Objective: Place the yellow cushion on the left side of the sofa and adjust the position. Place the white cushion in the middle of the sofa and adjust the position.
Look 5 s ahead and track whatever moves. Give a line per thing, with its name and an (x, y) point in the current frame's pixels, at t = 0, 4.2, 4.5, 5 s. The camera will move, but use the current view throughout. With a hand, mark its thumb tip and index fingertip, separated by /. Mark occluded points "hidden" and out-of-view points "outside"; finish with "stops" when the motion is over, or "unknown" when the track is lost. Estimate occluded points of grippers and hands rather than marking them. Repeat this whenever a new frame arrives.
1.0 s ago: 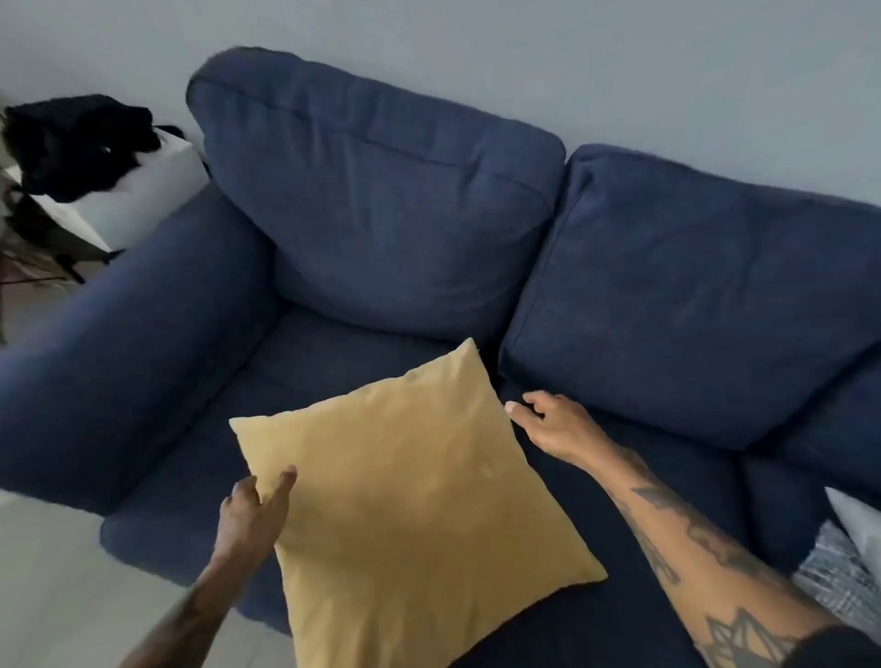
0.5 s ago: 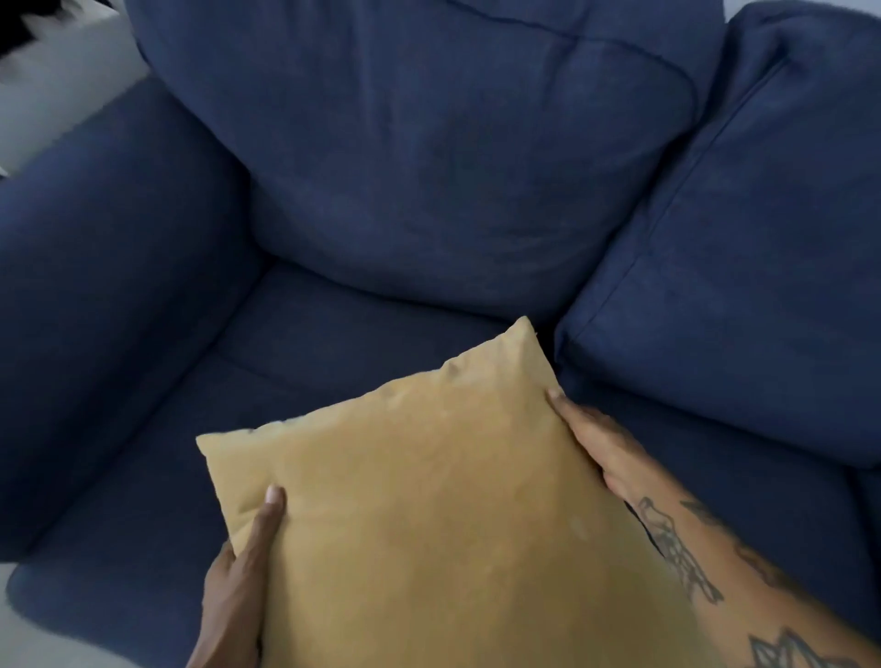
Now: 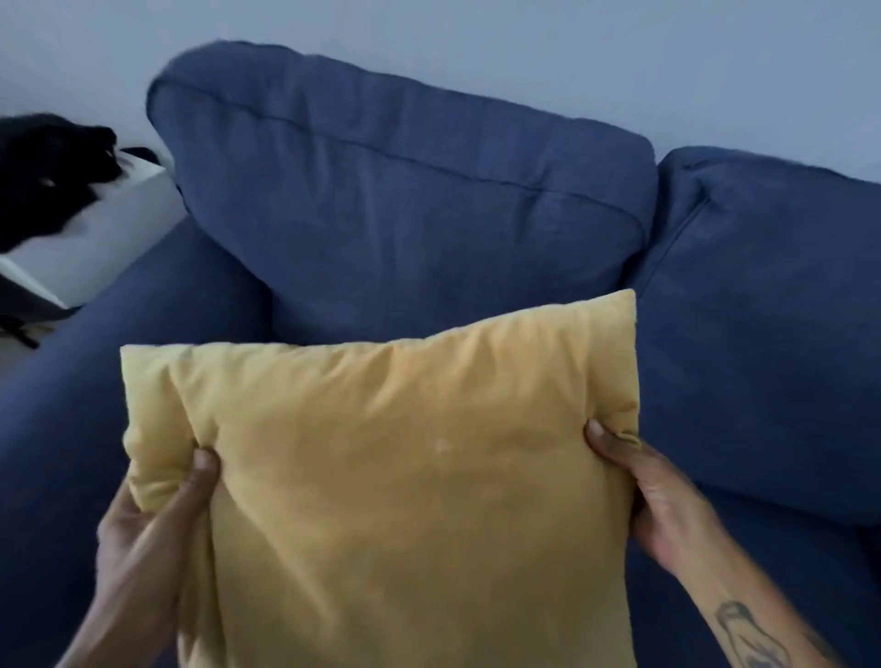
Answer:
yellow cushion: (406, 510) (621, 377) stops
white cushion: hidden outside (826, 656) (698, 459)
left hand: (218, 448)/(215, 459) outside outside/(703, 582) (640, 463)/(601, 418)
right hand: (581, 430)/(575, 427) outside outside/(846, 598) (831, 475)/(810, 446)

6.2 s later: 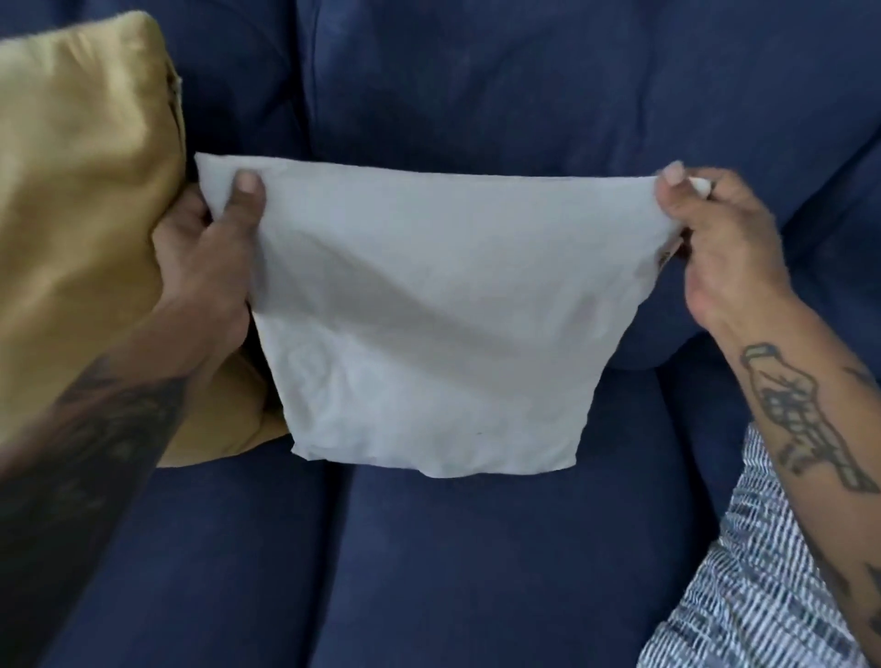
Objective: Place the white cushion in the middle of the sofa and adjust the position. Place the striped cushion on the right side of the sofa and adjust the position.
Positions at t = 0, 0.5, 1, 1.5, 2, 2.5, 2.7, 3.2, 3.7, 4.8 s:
white cushion: (440, 317) (436, 327) (433, 339) stops
gray and white striped cushion: (771, 592) (771, 592) (771, 592) outside outside (840, 378) (827, 366) (811, 323) (776, 330) (701, 354)
left hand: (260, 176)/(267, 189) (318, 460)/(305, 426) (288, 469)/(286, 474) (814, 521)/(763, 496) outside/(768, 457) (710, 352)/(653, 317) (743, 273)/(668, 268) (709, 225)/(665, 224) (658, 366)/(656, 358) (641, 475)/(600, 440)
right hand: (653, 166)/(660, 183) (529, 450)/(541, 401) (592, 466)/(606, 435) outside outside outside/(854, 313) outside outside outside/(875, 312) (856, 423)/(841, 413)

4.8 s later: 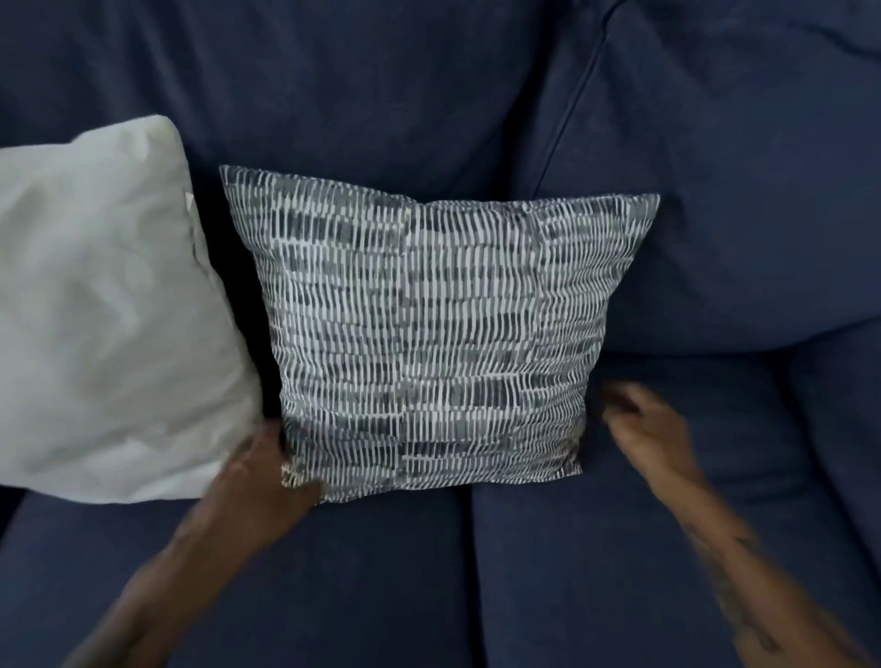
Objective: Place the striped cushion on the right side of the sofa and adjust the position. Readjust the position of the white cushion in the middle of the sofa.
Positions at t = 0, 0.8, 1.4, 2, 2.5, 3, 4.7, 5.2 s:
gray and white striped cushion: (434, 333) (429, 336) (430, 340) (432, 350) (792, 291) (839, 321) (809, 315) (460, 318)
left hand: (330, 476)/(304, 436) (272, 213)/(274, 212) (267, 212)/(276, 224) (356, 343)/(332, 309) (706, 349)/(613, 278) (760, 330)/(675, 292) (648, 432)/(633, 414) outside
right hand: (602, 405)/(595, 395) (612, 195)/(613, 210) (605, 210)/(607, 215) (548, 340)/(568, 311) outside outside (770, 545)/(769, 544) (340, 247)/(343, 212)

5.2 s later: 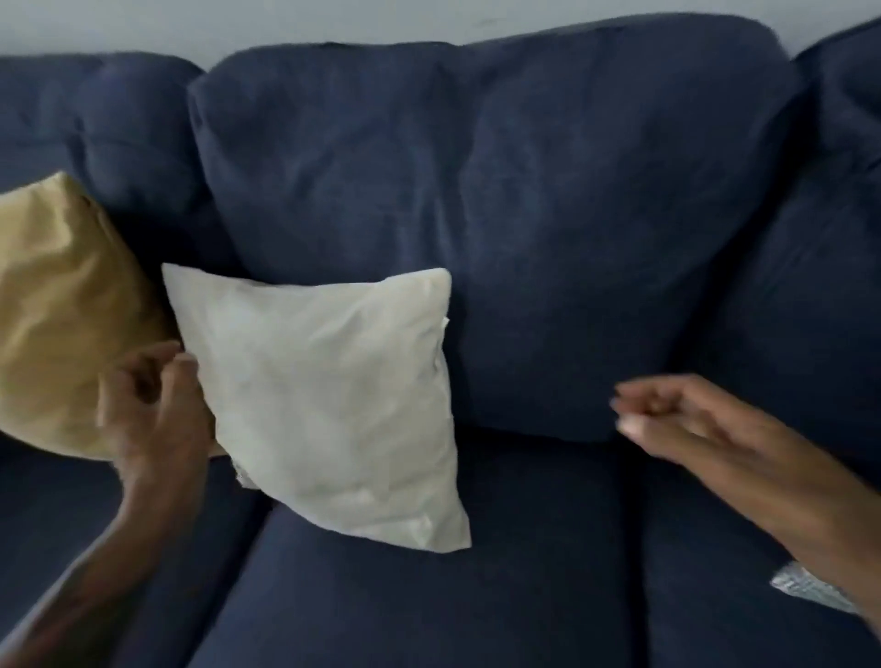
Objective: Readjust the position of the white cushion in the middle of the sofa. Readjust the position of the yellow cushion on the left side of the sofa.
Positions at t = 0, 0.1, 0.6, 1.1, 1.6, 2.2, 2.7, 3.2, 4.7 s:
yellow cushion: (55, 317) (55, 317) (55, 317) (55, 317) (55, 317) (55, 317) (55, 317) (55, 317) outside
white cushion: (330, 399) (330, 399) (349, 375) (417, 349) (425, 379) (451, 399) (451, 400) (417, 402) (394, 402)
left hand: (181, 354)/(183, 364) (163, 301)/(173, 321) (191, 272)/(215, 283) (237, 232)/(254, 239) (293, 456)/(288, 404) (348, 473)/(332, 443) (297, 468)/(301, 447) (279, 266)/(279, 279) outside
right hand: (589, 387)/(582, 347) (457, 318)/(483, 279) (498, 270)/(492, 280) (603, 248)/(604, 278) (539, 493)/(599, 404) (531, 504)/(564, 454) (579, 547)/(583, 526) (595, 268)/(606, 283) outside/(85, 294)

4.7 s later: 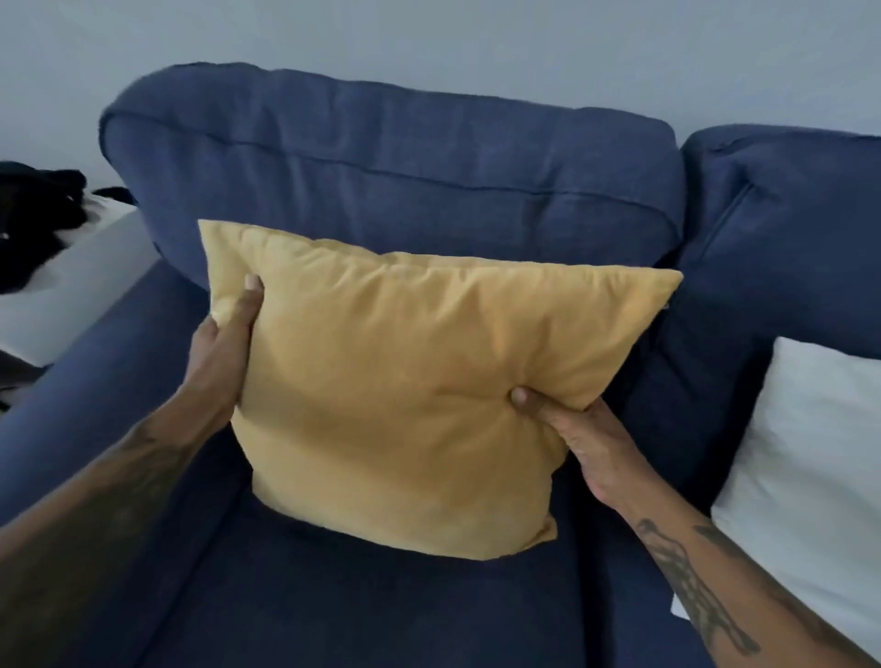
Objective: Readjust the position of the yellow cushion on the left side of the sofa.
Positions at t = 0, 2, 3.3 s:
yellow cushion: (406, 386) (390, 365) (387, 394)
left hand: (251, 273)/(254, 290) (359, 362)/(319, 297) (353, 311)/(297, 264)
right hand: (510, 401)/(527, 363) (457, 374)/(497, 309) (566, 351)/(594, 291)

